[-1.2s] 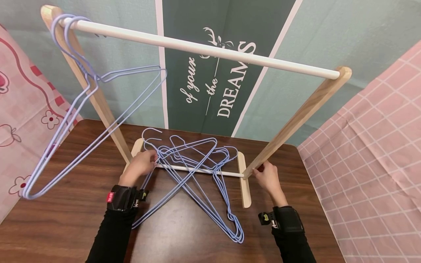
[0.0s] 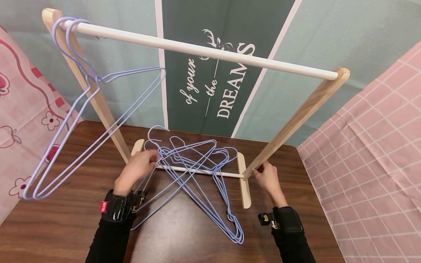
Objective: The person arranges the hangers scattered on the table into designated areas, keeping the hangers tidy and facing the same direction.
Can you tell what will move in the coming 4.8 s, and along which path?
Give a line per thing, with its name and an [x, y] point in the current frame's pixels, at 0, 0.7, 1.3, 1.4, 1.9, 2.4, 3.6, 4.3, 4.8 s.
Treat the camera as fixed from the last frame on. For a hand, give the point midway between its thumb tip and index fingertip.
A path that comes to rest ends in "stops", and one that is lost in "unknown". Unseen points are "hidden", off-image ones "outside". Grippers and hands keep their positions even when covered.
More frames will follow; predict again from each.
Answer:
light blue wire hanger: [168, 164] [165, 159] [160, 152] [158, 151] [153, 140] [146, 129] [116, 101] [115, 101] [111, 105]
left hand: [158, 163] [155, 160] [149, 154] [148, 153] [141, 142] [134, 129] [101, 102] [104, 94] [104, 95]

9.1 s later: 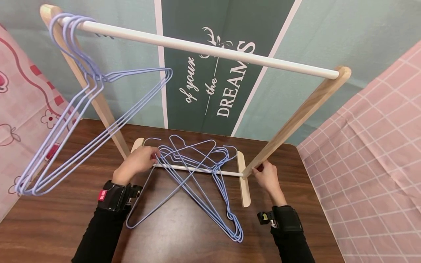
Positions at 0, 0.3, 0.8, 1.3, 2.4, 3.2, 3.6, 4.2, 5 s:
light blue wire hanger: [168, 169] [168, 169] [168, 169] [167, 169] [167, 168] [164, 161] [160, 155] [155, 149] [151, 140]
left hand: [159, 160] [157, 165] [154, 166] [158, 168] [157, 164] [156, 158] [152, 154] [146, 146] [144, 138]

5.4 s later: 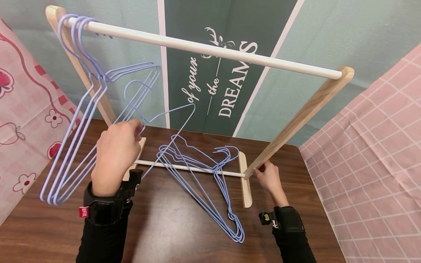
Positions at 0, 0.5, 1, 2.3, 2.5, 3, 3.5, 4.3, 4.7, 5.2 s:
light blue wire hanger: [149, 134] [141, 127] [133, 117] [116, 97] [117, 97] [119, 103] [121, 106] [116, 107] [112, 108] [112, 108]
left hand: [140, 133] [130, 126] [118, 117] [102, 92] [104, 90] [112, 92] [113, 93] [108, 96] [105, 99] [129, 111]

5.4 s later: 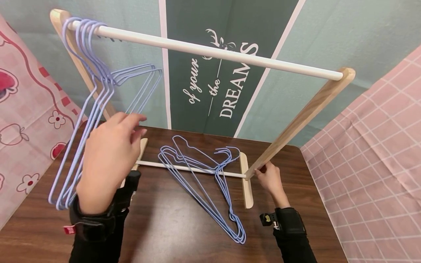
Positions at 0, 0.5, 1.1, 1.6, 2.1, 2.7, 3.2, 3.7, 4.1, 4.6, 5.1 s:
left hand: [145, 122] [166, 143] [160, 157] [139, 161] [129, 157] [128, 154] stops
right hand: [263, 168] [263, 168] [263, 168] [263, 168] [263, 168] [262, 168] [262, 168] [262, 167] [262, 168] [260, 177] [252, 181]

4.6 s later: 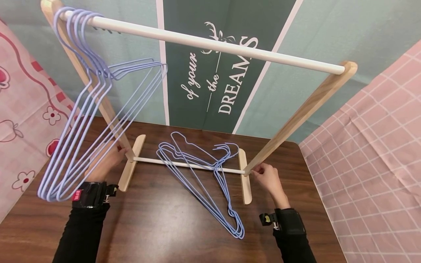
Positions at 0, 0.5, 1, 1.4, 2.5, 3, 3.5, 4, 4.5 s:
right hand: [259, 174] [250, 178] [240, 174] [232, 173] [227, 172] [228, 173] [230, 174] [233, 174] [236, 173]

